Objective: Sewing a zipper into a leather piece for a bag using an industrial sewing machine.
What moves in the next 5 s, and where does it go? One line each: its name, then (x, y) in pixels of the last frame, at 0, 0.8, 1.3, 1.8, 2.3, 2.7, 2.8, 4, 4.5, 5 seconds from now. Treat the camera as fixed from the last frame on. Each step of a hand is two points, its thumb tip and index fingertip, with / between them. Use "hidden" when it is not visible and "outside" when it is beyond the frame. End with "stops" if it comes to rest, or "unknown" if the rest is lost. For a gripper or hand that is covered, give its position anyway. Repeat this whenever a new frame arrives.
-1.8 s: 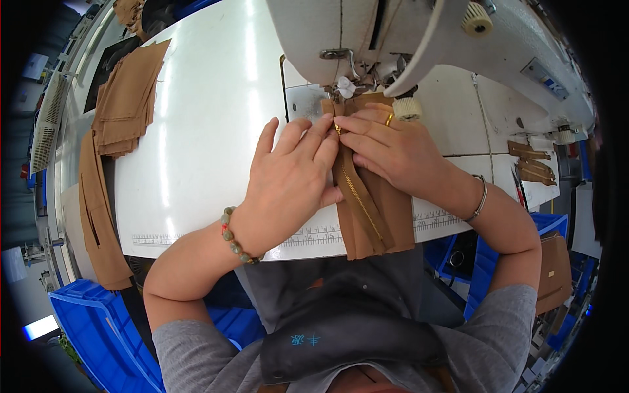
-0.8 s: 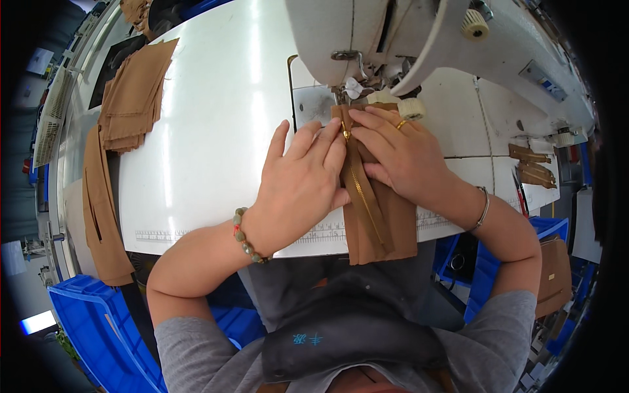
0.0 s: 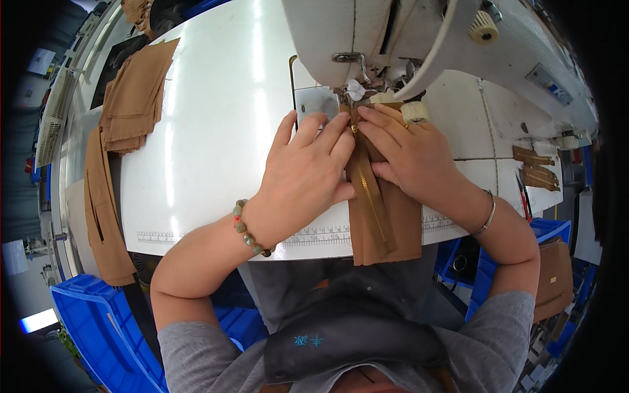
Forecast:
brown zipper with gold teeth: (365, 185) (364, 185) (356, 170) (357, 175) (363, 169) (364, 166) (364, 167) (361, 219) (358, 215) (362, 213)
brown rectangular fabric lining: (393, 201) (386, 162) (389, 175) (387, 195) (381, 173) (381, 169) (381, 169) (388, 217) (413, 231) (364, 232)
brown leather panel with slot: (104, 206) (104, 206) (104, 206) (104, 206) (104, 206) (101, 207) (101, 207) (294, 221) (333, 242) (333, 240)
left hand: (343, 184)/(346, 133) (344, 189)/(360, 152) (347, 223)/(363, 185) (343, 237)/(365, 198) (216, 213)/(201, 191) (118, 196)/(101, 190) (120, 197)/(103, 191) (330, 264)/(350, 187) (350, 182)/(351, 126) (340, 162)/(344, 119)
right hand: (370, 171)/(362, 125) (378, 212)/(378, 189) (365, 280)/(358, 251) (353, 174)/(351, 129) (362, 194)/(356, 128) (362, 193)/(356, 129) (363, 193)/(356, 129) (357, 186)/(348, 134) (356, 191)/(348, 140) (360, 184)/(352, 134)

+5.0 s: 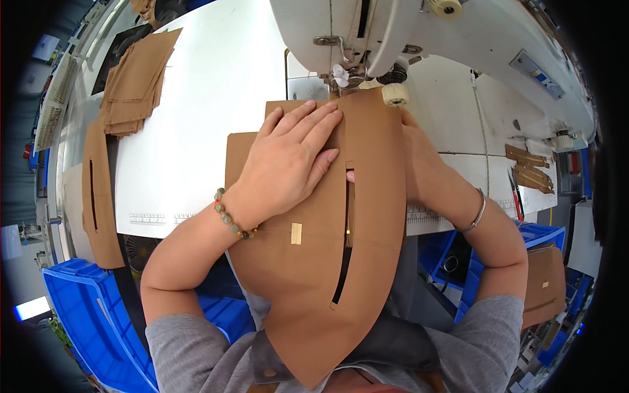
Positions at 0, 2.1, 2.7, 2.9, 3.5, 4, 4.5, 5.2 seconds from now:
brown zipper with gold teeth: (350, 201) (347, 171) stops
brown rectangular fabric lining: (351, 221) hidden hidden hidden hidden (401, 214) stops
brown leather panel with slot: (319, 226) (315, 176) (313, 175) (313, 175) (310, 173) (311, 179) (313, 177) (316, 176)
left hand: (330, 151)/(335, 109) (323, 144)/(332, 106) (323, 139)/(331, 106) (320, 139)/(333, 106) (329, 143)/(331, 104) (333, 152)/(330, 106) stops
right hand: (348, 173)/(343, 124) (354, 180)/(346, 133) (356, 178)/(342, 128) (356, 177)/(341, 129) (367, 159)/(358, 132) (354, 148)/(353, 113) (354, 158)/(346, 121) (351, 156)/(345, 121)

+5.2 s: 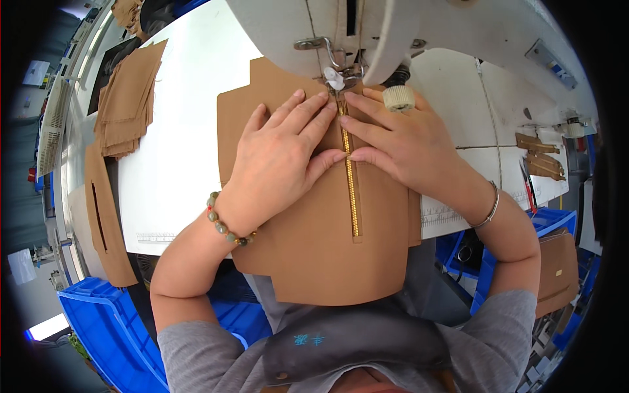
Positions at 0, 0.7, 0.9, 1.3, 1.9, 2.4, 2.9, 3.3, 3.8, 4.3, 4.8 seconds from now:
brown zipper with gold teeth: (350, 171) (350, 168) (350, 168) (349, 166) (349, 168) (349, 167) (349, 168) (349, 166) (349, 159) stops
brown rectangular fabric lining: (415, 216) (415, 215) (416, 215) (414, 203) (411, 182) (414, 212) (413, 212) (413, 210) (415, 203) (414, 200) (415, 207)
brown leather panel with slot: (319, 185) (320, 183) (320, 183) (320, 181) (321, 181) (320, 181) (320, 187) (319, 186) (318, 180) (319, 174) (319, 164)
left hand: (336, 155)/(329, 104) (337, 154)/(328, 104) (338, 154)/(328, 104) (338, 152)/(327, 100) (337, 154)/(328, 107) (329, 165)/(341, 133) (337, 168)/(341, 135) (338, 165)/(341, 130) (339, 156)/(341, 122) (333, 151)/(339, 116) (350, 263)/(343, 182)
right hand: (355, 158)/(345, 121) (353, 160)/(344, 122) (354, 158)/(345, 121) (363, 130)/(361, 101) (412, 61)/(408, 59) (353, 144)/(351, 125) (351, 143)/(347, 117) (352, 144)/(348, 112) (353, 137)/(350, 109) (358, 125)/(354, 101) (384, 162)/(382, 131)

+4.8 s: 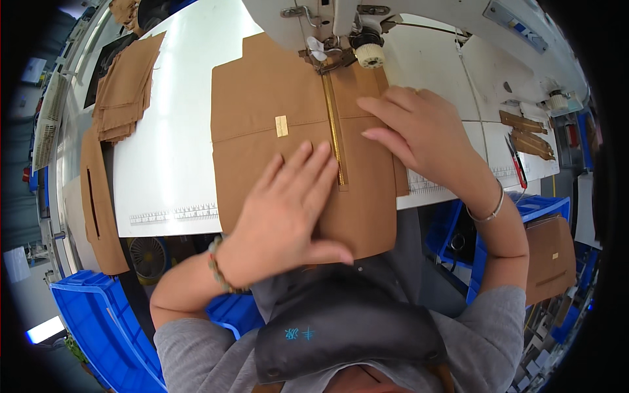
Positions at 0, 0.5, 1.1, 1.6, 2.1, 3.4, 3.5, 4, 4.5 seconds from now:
brown zipper with gold teeth: (333, 128) (334, 122) (338, 125) (337, 126) (335, 126) (335, 129) (334, 127) (332, 103) (328, 96)
brown rectangular fabric lining: (401, 177) (392, 141) (398, 134) (397, 134) (395, 123) (385, 86) hidden hidden hidden
brown leather panel with slot: (307, 138) (301, 128) (306, 143) (307, 142) (306, 141) (303, 144) (302, 142) (308, 123) (301, 107)
left hand: (340, 239)/(330, 154) (285, 183)/(297, 182) (325, 235)/(339, 192) (326, 238)/(342, 192) (351, 254)/(338, 197) (338, 202)/(324, 131) (338, 198)/(324, 128) (331, 154)/(318, 89) (329, 156)/(326, 114)
right hand: (368, 135)/(366, 105) (369, 204)/(371, 192) (358, 229)/(352, 203) (360, 226)/(353, 208) (385, 203)/(387, 185) (353, 183)/(343, 131) (352, 180)/(343, 128) (343, 146)/(335, 100) (350, 161)/(344, 126)

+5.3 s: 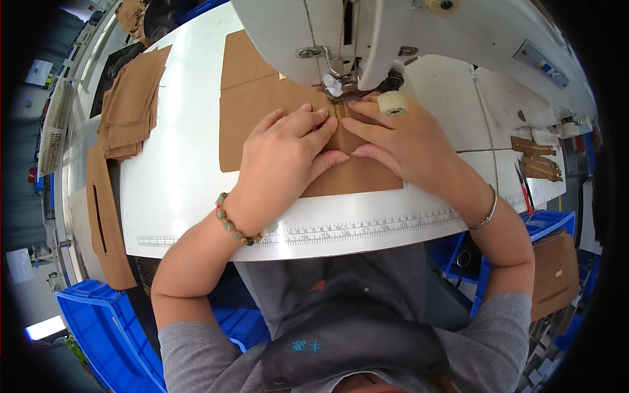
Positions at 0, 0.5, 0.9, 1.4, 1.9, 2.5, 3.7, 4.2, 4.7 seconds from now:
brown rectangular fabric lining: hidden hidden hidden (400, 147) hidden hidden (398, 133) stops
brown leather panel with slot: (305, 108) (300, 100) (300, 92) (300, 95) (299, 95) (296, 93) (295, 93) (294, 91) (293, 88)
left hand: (339, 158)/(329, 121) (343, 165)/(332, 119) (343, 155)/(329, 110) (341, 160)/(329, 115) (342, 161)/(329, 116) (341, 155)/(330, 111) (347, 151)/(334, 109) stops
right hand: (357, 155)/(349, 125) (359, 151)/(350, 119) (364, 134)/(354, 111) (396, 97)/(371, 103) (356, 144)/(352, 119) (354, 144)/(347, 115) unknown

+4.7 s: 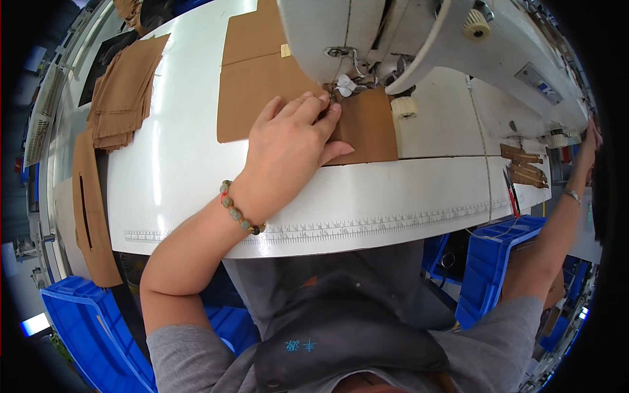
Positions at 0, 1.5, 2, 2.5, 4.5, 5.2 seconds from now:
brown zipper with gold teeth: hidden (397, 103) (400, 102) (405, 97) (351, 105) (356, 112)
brown rectangular fabric lining: (396, 136) (396, 159) (397, 156) (420, 147) (353, 124) (354, 125)
brown leather panel with slot: (295, 84) (394, 119) (393, 116) (402, 108) (334, 100) (335, 105)
left hand: (345, 148)/(334, 108) (299, 147)/(313, 142) (309, 146)/(319, 138) (356, 118)/(370, 100) (307, 110)/(311, 89) (312, 101)/(318, 78)
right hand: (586, 127)/(583, 118) (575, 143)/(573, 136) (579, 131)/(571, 125) unknown

